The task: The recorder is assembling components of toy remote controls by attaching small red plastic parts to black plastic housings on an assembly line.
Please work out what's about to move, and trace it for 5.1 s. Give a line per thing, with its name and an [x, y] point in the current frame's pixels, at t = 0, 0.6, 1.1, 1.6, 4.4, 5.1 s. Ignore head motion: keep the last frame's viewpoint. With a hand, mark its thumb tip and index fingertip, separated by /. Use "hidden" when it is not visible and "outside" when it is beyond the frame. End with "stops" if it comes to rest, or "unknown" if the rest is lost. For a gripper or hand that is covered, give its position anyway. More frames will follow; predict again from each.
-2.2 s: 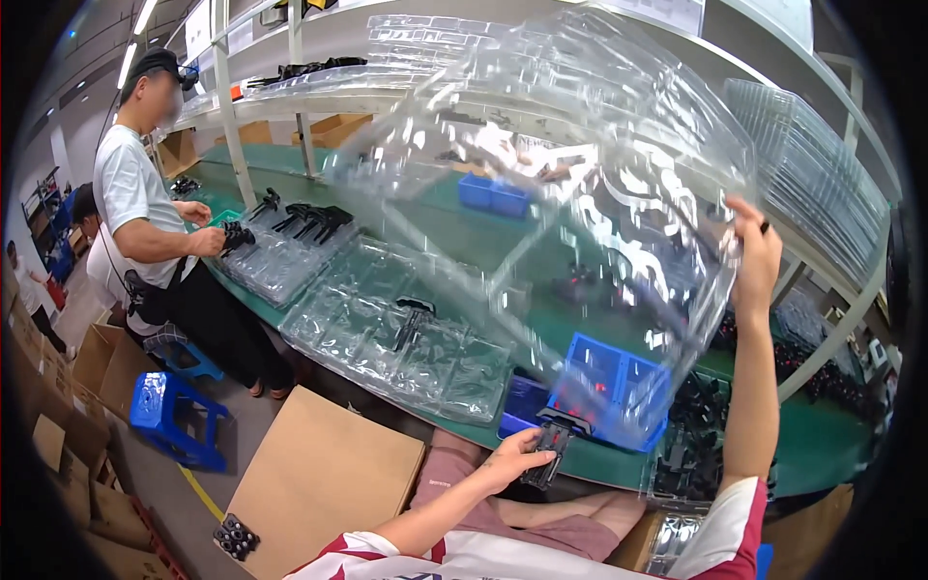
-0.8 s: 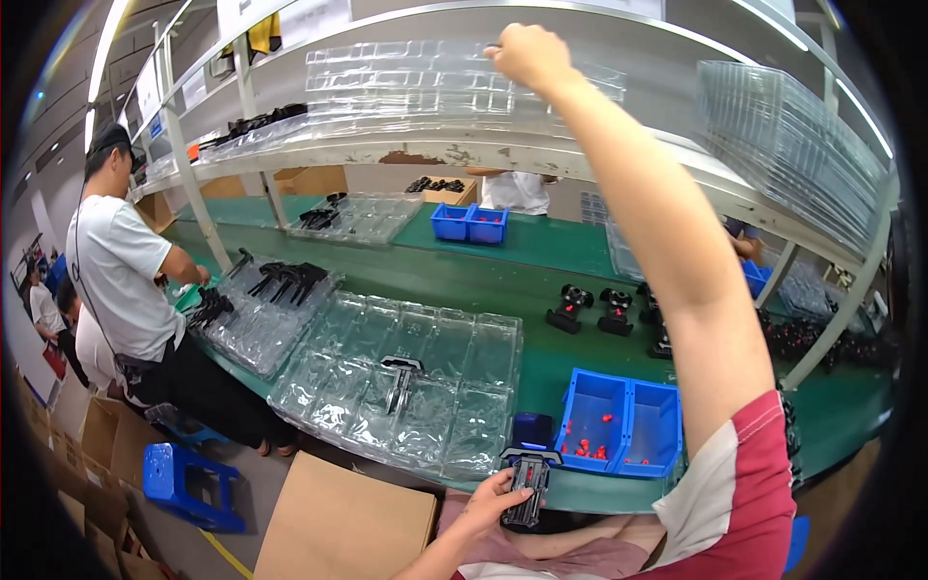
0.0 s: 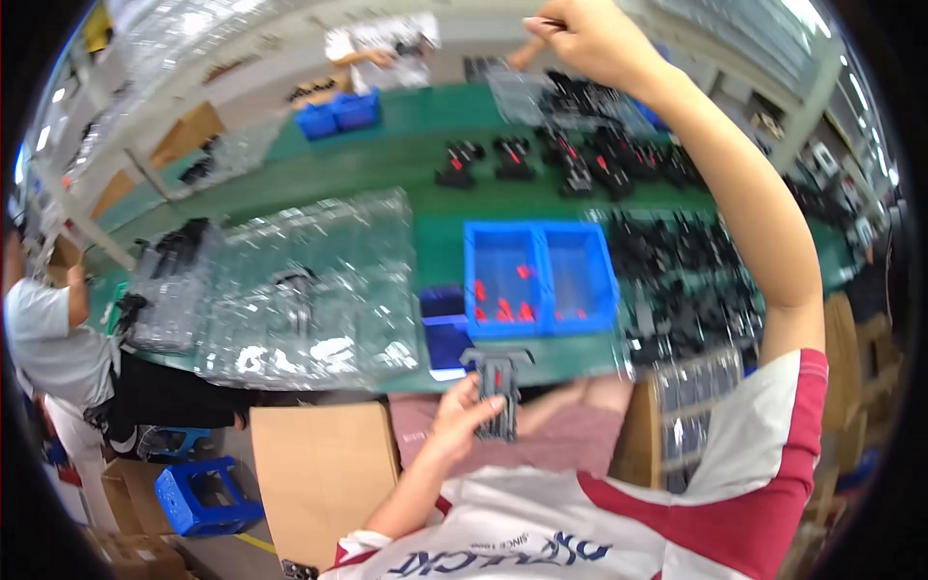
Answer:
black housing with clamp and red gear: [497, 391] [514, 385] [514, 370] [521, 359] [529, 403] [540, 407]
black flat clamp arm: hidden [680, 301] [686, 290] [556, 385] [533, 444] [544, 441]
left hand: [500, 403]/[499, 376] [520, 408]/[511, 366] [507, 383]/[501, 355] [517, 377]/[510, 341] [516, 398]/[507, 378] [537, 418]/[532, 383]
right hand: [541, 37]/[553, 46] [691, 313]/[682, 300] [690, 313]/[689, 298] [571, 414]/[560, 402] [547, 402]/[535, 384] [552, 393]/[550, 388]

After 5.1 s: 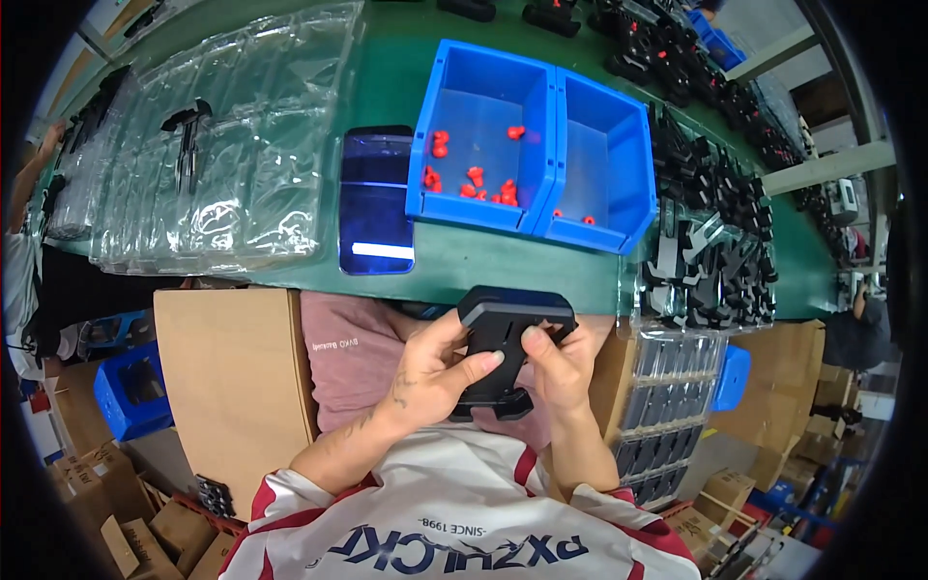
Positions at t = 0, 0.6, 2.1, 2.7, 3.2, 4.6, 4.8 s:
black housing with clamp and red gear: [500, 352] [467, 364] hidden hidden hidden hidden hidden
black flat clamp arm: [496, 407] [461, 406] hidden hidden hidden hidden hidden
black plastic housing: hidden hidden hidden [307, 529] [307, 529] [456, 345] [488, 354]
left hand: [492, 369]/[496, 311] [454, 353]/[466, 320] [422, 377]/[441, 354] [248, 465]/[244, 472] [274, 512]/[288, 528] [443, 353]/[445, 278] [470, 364]/[474, 288]
right hand: [523, 334]/[522, 325] [464, 406]/[479, 385] [495, 193]/[493, 171] [471, 179]/[478, 172] [495, 169]/[499, 164] [489, 319]/[487, 306] [500, 318]/[510, 293]

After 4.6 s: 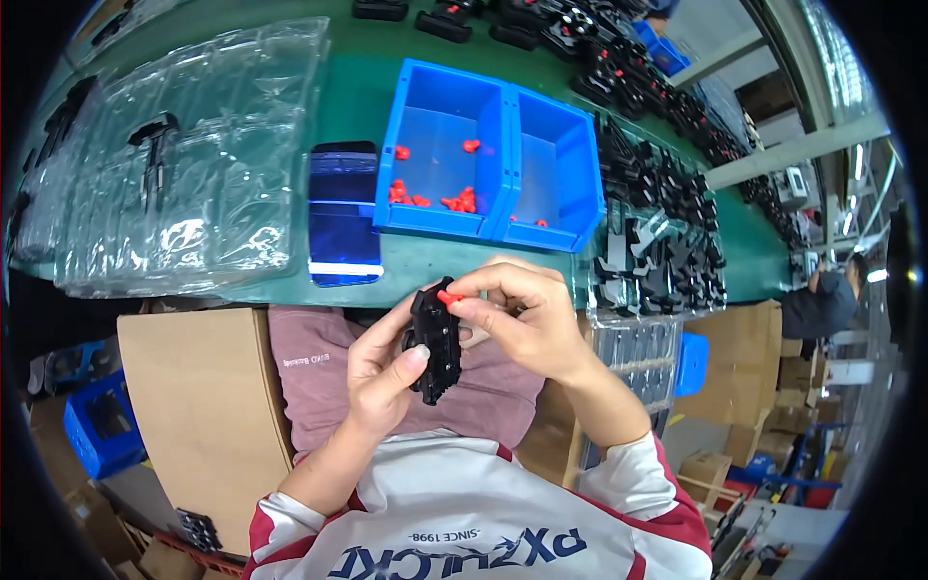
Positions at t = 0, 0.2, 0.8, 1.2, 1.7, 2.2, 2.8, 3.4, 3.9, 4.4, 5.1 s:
black plastic housing: [435, 342] [464, 348] [448, 347] [441, 341] [315, 337] [214, 368] [207, 352] [289, 366] [367, 316] [397, 315] [362, 304]
red plastic button: [448, 299] [437, 301] [412, 306] [404, 296] [327, 292] [235, 328] [223, 309] [297, 319] [371, 277] [391, 274] [349, 265]
small red gear: hidden hidden hidden hidden [329, 331] [254, 361] [237, 343] [310, 356] [378, 319] [402, 314] [375, 298]
black T-shaped clamp with springs: [154, 142] [154, 142] [154, 142] [154, 142] [154, 142] [145, 151] [185, 276] [275, 287] [365, 236] [387, 233] [336, 233]
thin black pick tool: hidden [519, 301] hidden hidden hidden hidden hidden hidden [537, 307] [478, 359] [418, 343]
left hand: [418, 356]/[413, 285] [443, 364]/[441, 293] [404, 339]/[398, 277] [392, 328]/[412, 273] [317, 328]/[328, 264] [238, 351]/[240, 294] [206, 327]/[227, 289] [297, 337]/[313, 305] [373, 301]/[381, 269] [395, 294]/[396, 266] [360, 281]/[355, 257]
right hand: [459, 319]/[457, 306] [468, 318]/[475, 294] [522, 217]/[525, 218] [455, 292]/[454, 284] [347, 328]/[330, 314] [170, 123]/[182, 104] [229, 253]/[216, 232] [351, 275]/[332, 258] [532, 293]/[515, 323] [478, 371]/[458, 369] [432, 393]/[424, 382]

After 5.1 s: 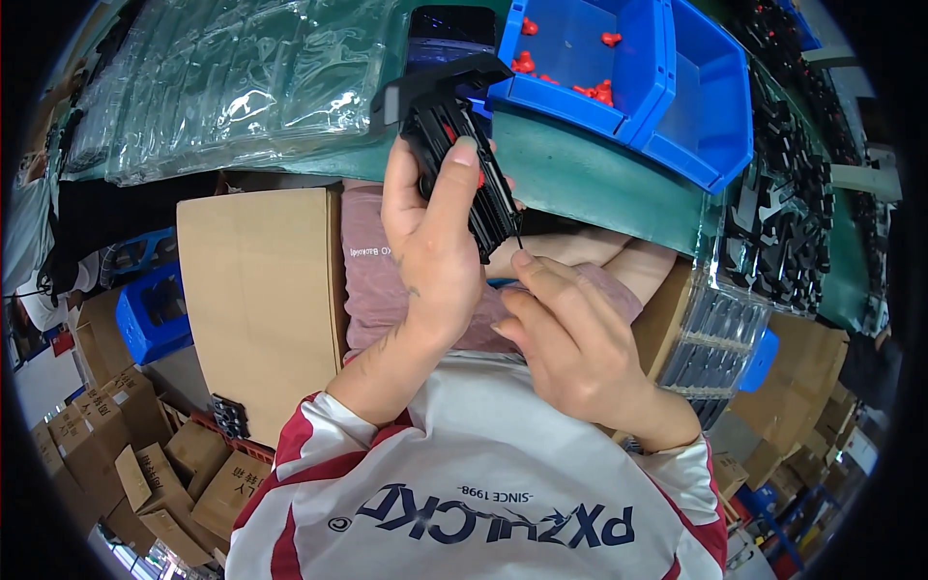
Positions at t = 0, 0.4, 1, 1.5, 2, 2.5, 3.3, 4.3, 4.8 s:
black plastic housing: [463, 177] [479, 180] [511, 195] [497, 200] [452, 185] [471, 203] [569, 222] [604, 286] [656, 278]
red plastic button: [450, 133] [472, 132] [514, 149] [501, 146] [462, 133] [477, 155] [586, 179] [639, 229] [656, 247]
small red gear: [477, 180] [489, 182] [515, 202] [500, 194] [472, 180] [475, 203] [583, 227] [611, 291] [643, 279]
black T-shaped clamp with springs: [438, 90] [471, 85] [517, 102] [503, 102] [455, 84] [476, 110] [579, 133] [620, 213] [656, 223]
thin black pick tool: [521, 246] [577, 286] [580, 322] [492, 290] hidden hidden [633, 338] hidden hidden
black flat clamp arm: hidden hidden hidden hidden hidden [761, 224] [585, 308] [597, 355] [625, 329]
left hand: [461, 154]/[458, 127] [474, 155]/[479, 123] [512, 170]/[527, 145] [491, 165]/[521, 155] [495, 168]/[503, 132] [467, 218]/[455, 143] [585, 269]/[576, 162] [618, 279]/[630, 225] [643, 268]/[654, 241]
right hand: [524, 314]/[518, 299] [576, 308]/[546, 293] [579, 329]/[540, 324] [515, 359]/[503, 334] [711, 337]/[682, 278] [757, 258]/[762, 234] [613, 331]/[617, 316] [708, 397]/[712, 392] [678, 425]/[694, 419]

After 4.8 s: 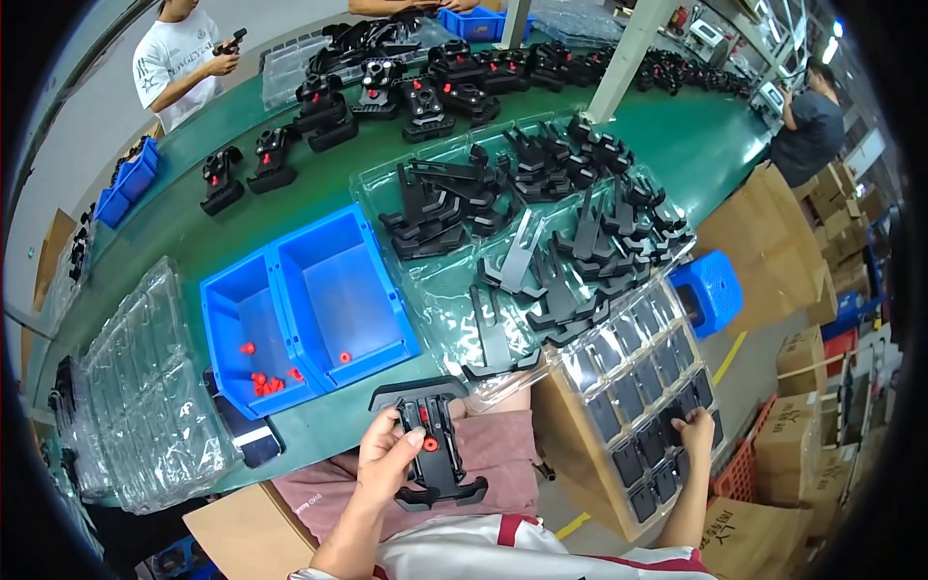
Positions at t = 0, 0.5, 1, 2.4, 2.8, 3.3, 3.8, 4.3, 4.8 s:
black plastic housing: [431, 441] [421, 448] [353, 480] [334, 493] [252, 486] [180, 254] hidden hidden hidden
black T-shaped clamp with springs: [419, 393] [412, 400] [341, 428] [336, 474] [219, 492] hidden hidden hidden hidden
black flat clamp arm: [439, 486] [437, 491] [383, 519] [356, 516] [277, 497] hidden hidden hidden hidden
black cover plate: [676, 423] [536, 446] [365, 476] [350, 499] [247, 489] hidden hidden hidden hidden
left hand: [420, 439]/[421, 410] [414, 447]/[405, 417] [351, 475]/[332, 443] [310, 488]/[298, 458] [235, 492]/[208, 459] [281, 510]/[267, 479] [273, 557]/[265, 547] outside outside
right hand: [679, 428]/[691, 408] [555, 434]/[541, 422] [375, 465]/[351, 448] [369, 501]/[356, 473] [299, 500]/[277, 461] [252, 352]/[252, 332] [289, 347]/[291, 330] [289, 335]/[292, 327] [297, 340]/[298, 334]

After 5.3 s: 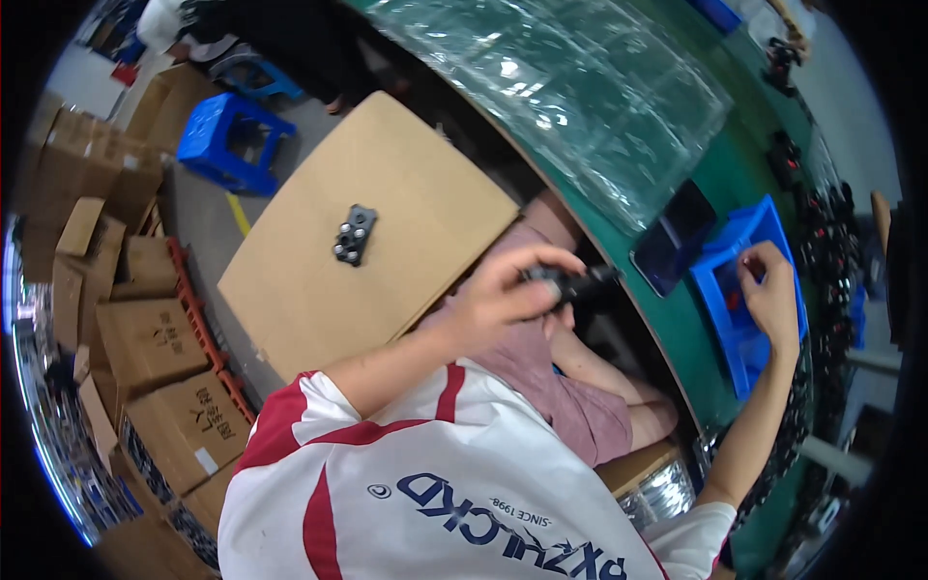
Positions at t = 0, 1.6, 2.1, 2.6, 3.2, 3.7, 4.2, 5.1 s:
black plastic housing: [568, 283] [671, 364] [672, 360] [677, 346] [633, 284] [611, 269] [657, 277] [703, 323]
red plastic button: hidden [649, 334] [653, 332] [664, 324] [617, 259] [597, 248] [644, 257] [681, 292]
small red gear: hidden hidden hidden hidden [605, 292] [585, 279] [625, 285] [668, 318]
black T-shaped clamp with springs: hidden hidden hidden hidden hidden [693, 109] [670, 220] [695, 269]
left hand: [544, 290]/[575, 267] [646, 340]/[665, 320] [659, 334]/[669, 315] [662, 318]/[673, 304] [607, 269]/[630, 250] [589, 259]/[610, 226] [619, 241]/[655, 246] [668, 327]/[685, 295]
right hand: [747, 276]/[744, 268] [741, 329]/[740, 328] [743, 350]/[742, 351] [665, 352]/[669, 341] [643, 259]/[646, 249] [701, 103]/[706, 102] [704, 254]/[711, 232] [704, 415]/[674, 410]

